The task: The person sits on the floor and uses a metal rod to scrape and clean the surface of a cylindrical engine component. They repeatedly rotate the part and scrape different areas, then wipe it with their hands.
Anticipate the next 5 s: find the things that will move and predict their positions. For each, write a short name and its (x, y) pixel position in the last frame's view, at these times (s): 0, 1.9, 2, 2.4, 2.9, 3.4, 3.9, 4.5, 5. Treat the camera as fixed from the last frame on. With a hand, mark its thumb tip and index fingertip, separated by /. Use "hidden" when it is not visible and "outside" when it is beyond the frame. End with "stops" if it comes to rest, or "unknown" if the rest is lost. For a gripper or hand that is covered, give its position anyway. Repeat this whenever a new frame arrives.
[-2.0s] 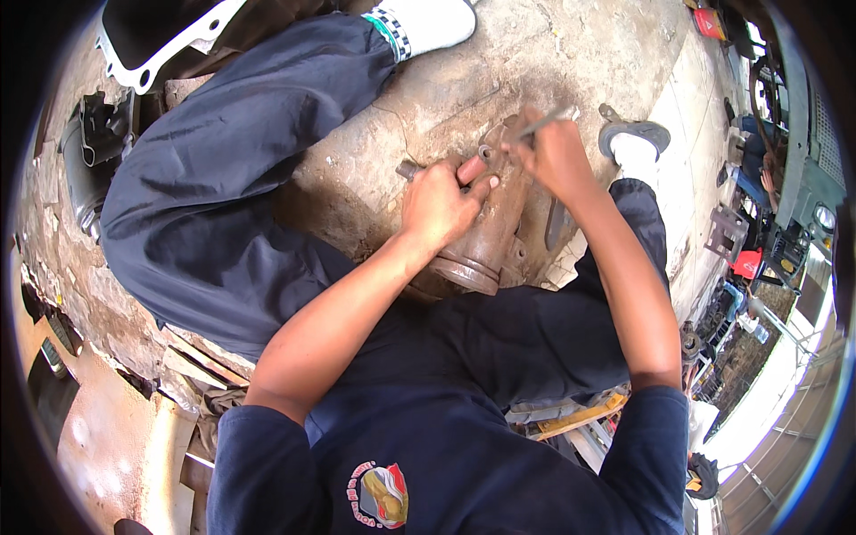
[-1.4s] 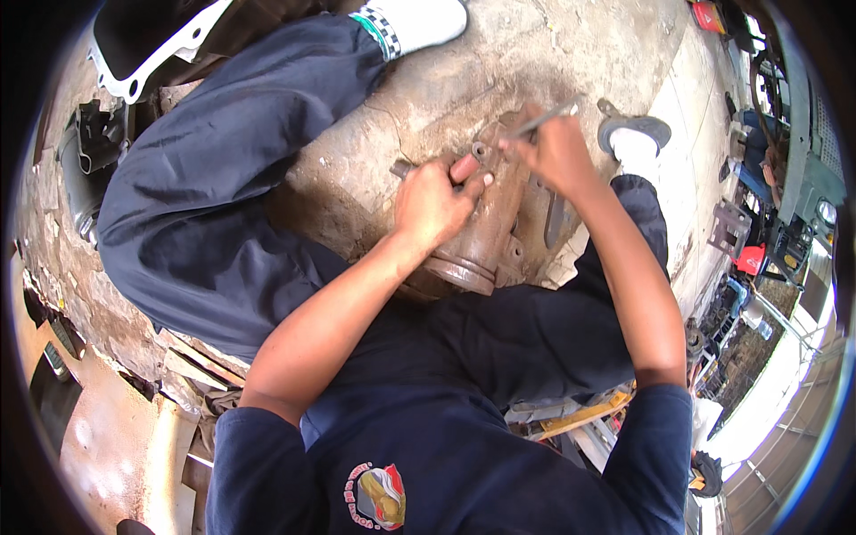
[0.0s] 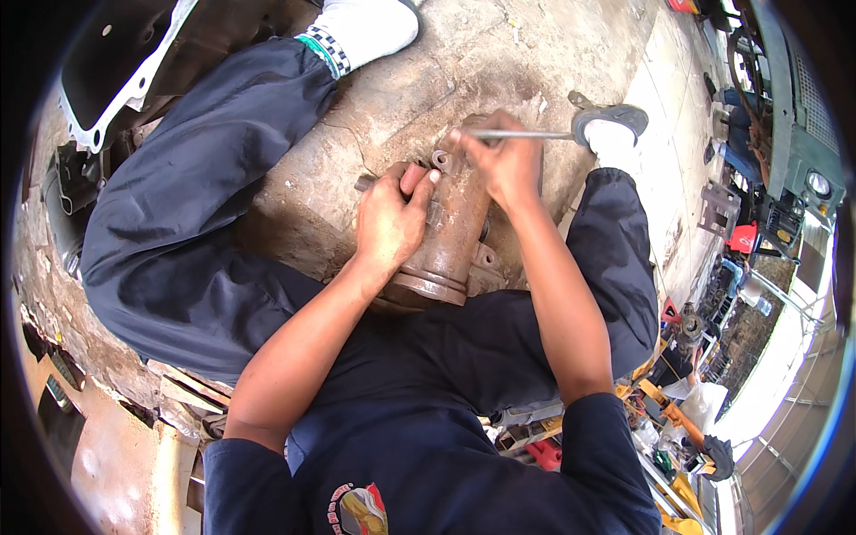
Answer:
thin metal scraping rod: (515, 134) (520, 154) (510, 190) (526, 179) (504, 182) (504, 169) (506, 167) (504, 182) (504, 186)
right hand: (452, 137)/(472, 142) (465, 161)/(486, 159) (457, 174)/(477, 176) (467, 163)/(487, 175) (473, 164)/(485, 167) (461, 157)/(479, 159) (461, 158)/(483, 160) (466, 163)/(484, 166) (463, 167)/(482, 166)

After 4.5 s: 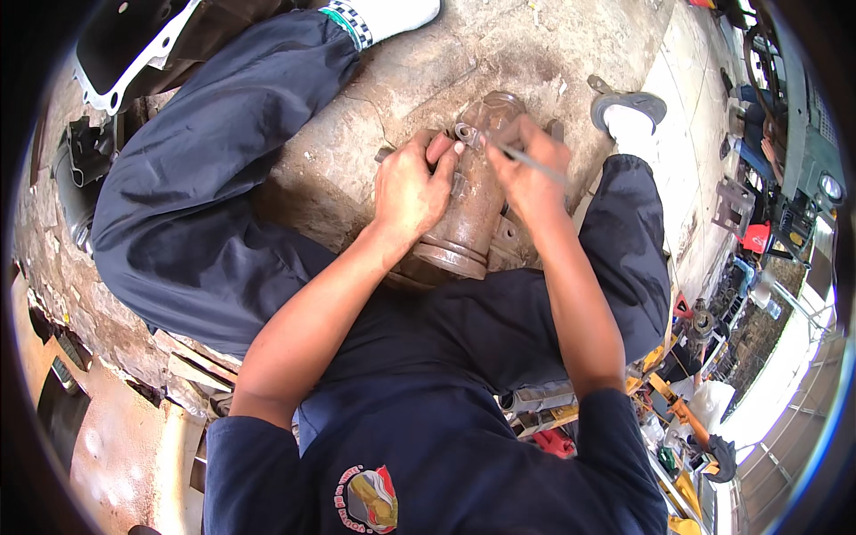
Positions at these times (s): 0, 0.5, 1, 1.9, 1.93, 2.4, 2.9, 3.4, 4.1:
thin metal scraping rod: (526, 159) (525, 163) (526, 151) (528, 164) (533, 154) (528, 170) (546, 164) (529, 117) (533, 93)
left hand: (458, 149)/(439, 155) (454, 146)/(438, 154) (456, 147)/(439, 153) (456, 145)/(440, 149) (456, 145)/(439, 150) (453, 144)/(437, 145) (451, 147)/(437, 138) stops
right hand: (488, 140)/(506, 143) (485, 143)/(504, 143) (487, 143)/(505, 141) (489, 148)/(506, 147) (490, 145)/(507, 144) (481, 162)/(504, 155) (501, 145)/(518, 144) (486, 130)/(502, 118) (490, 107)/(506, 109)

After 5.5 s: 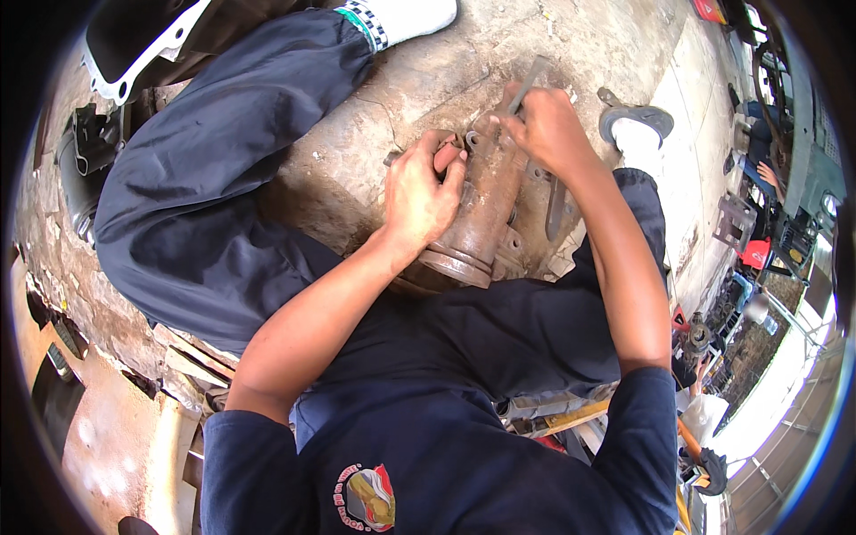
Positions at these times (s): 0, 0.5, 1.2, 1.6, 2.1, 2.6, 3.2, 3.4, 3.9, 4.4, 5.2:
thin metal scraping rod: (522, 91) (543, 119) (549, 139) (550, 138) (543, 106) (553, 95) (554, 110) (559, 111) (552, 109) (567, 91) (565, 116)
right hand: (493, 117)/(512, 110) (495, 137)/(513, 134) (499, 150)/(521, 149) (503, 144)/(521, 147) (500, 118)/(517, 117) (504, 108)/(523, 111) (505, 115)/(521, 118) (507, 120)/(524, 120) (509, 113)/(526, 118) (516, 105)/(534, 111) (521, 112)/(535, 117)

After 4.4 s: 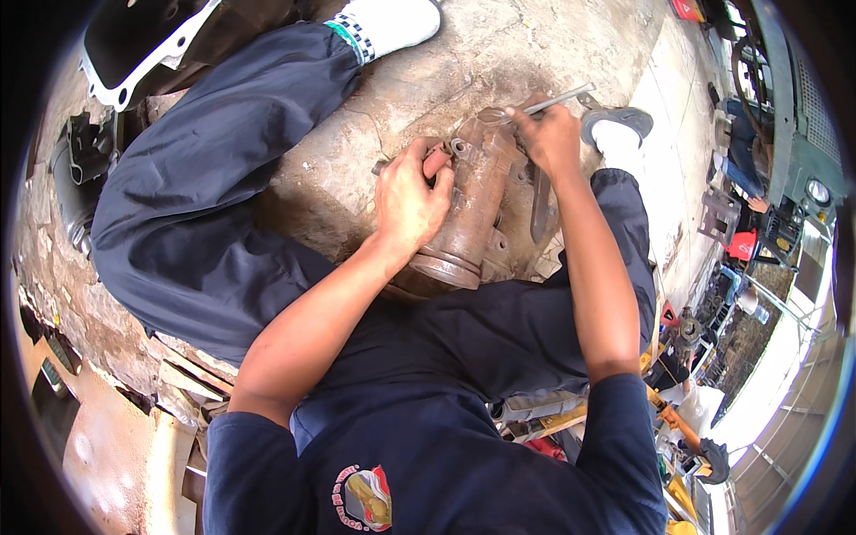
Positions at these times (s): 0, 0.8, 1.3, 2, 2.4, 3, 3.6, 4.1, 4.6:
rusty cylindrical engine housing: (472, 203) (475, 206) (475, 207) (476, 205) (476, 207) (475, 206) (469, 206) (457, 193) (451, 188)
thin metal scraping rod: (551, 100) (550, 124) (527, 106) (527, 110) (525, 125) (536, 133) (576, 181) (489, 222) (489, 222)
left hand: (443, 167)/(435, 146) (446, 167)/(438, 147) (446, 167)/(437, 148) (446, 167)/(438, 149) (447, 170)/(439, 150) (446, 169)/(439, 149) (450, 161)/(436, 144) (408, 136)/(404, 140) (383, 155)/(376, 159)
right hand: (502, 114)/(519, 121) (507, 122)/(521, 126) (484, 127)/(498, 124) (482, 135)/(497, 129) (484, 145)/(499, 140) (488, 147)/(501, 143) (532, 177)/(540, 175) (507, 235)/(521, 228) (538, 204)/(562, 181)

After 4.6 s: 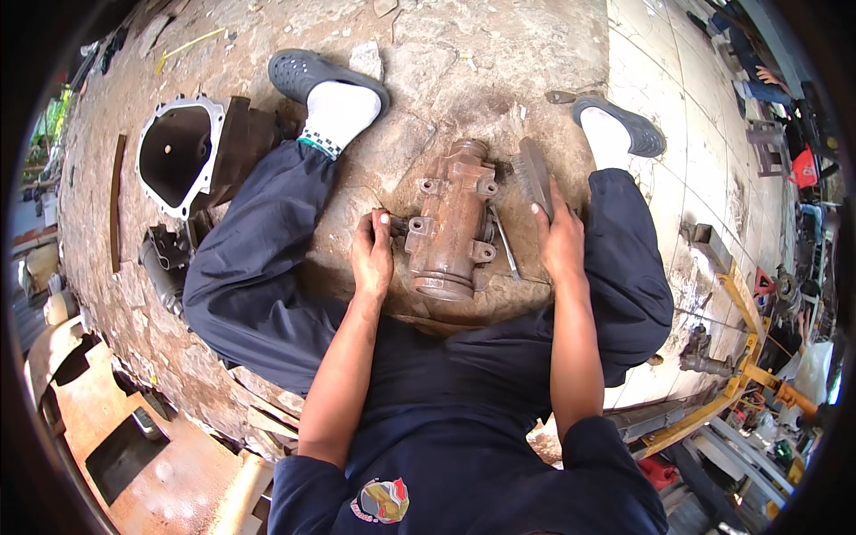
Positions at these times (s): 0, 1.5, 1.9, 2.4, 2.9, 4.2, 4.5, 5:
wooden-handled wire brush: (542, 190) (453, 197) (454, 200) (446, 180) (425, 165) (426, 222) (458, 146) (501, 134)
left hand: (383, 214)/(387, 219) (405, 187)/(412, 193) (399, 194)/(404, 199) (395, 197)/(404, 203) (390, 193)/(394, 199) (384, 190)/(391, 198) (388, 192)/(395, 204) (385, 185)/(395, 199)
right hand: (538, 208)/(553, 177) (458, 196)/(464, 177) (467, 206)/(466, 181) (463, 191)/(462, 158) (432, 170)/(430, 146) (448, 236)/(438, 194) (463, 161)/(465, 127) (529, 183)/(524, 144)

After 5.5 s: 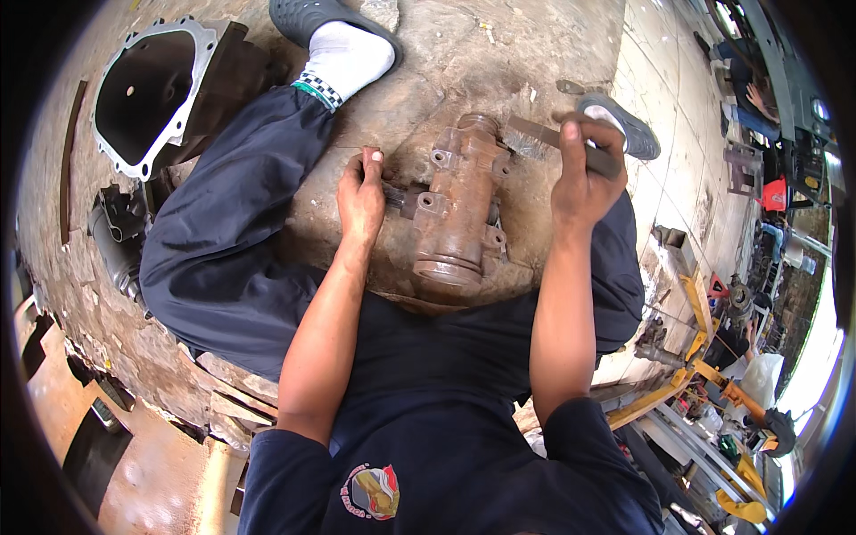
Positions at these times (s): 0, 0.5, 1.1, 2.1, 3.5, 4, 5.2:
wooden-handled wire brush: (559, 140) (540, 136) (527, 140) (478, 109) (521, 118) (552, 156) (540, 168)
left hand: (373, 150)/(377, 165) (379, 153)/(378, 166) (383, 157)/(380, 165) (381, 154)/(382, 163) (386, 159)/(381, 163) (364, 181)/(367, 184) (387, 142)/(394, 144)
right hand: (555, 122)/(572, 120) (565, 115)/(553, 137) (533, 129)/(524, 149) (480, 93)/(468, 107) (533, 121)/(519, 126) (569, 161)/(547, 160) (558, 147)/(540, 155)

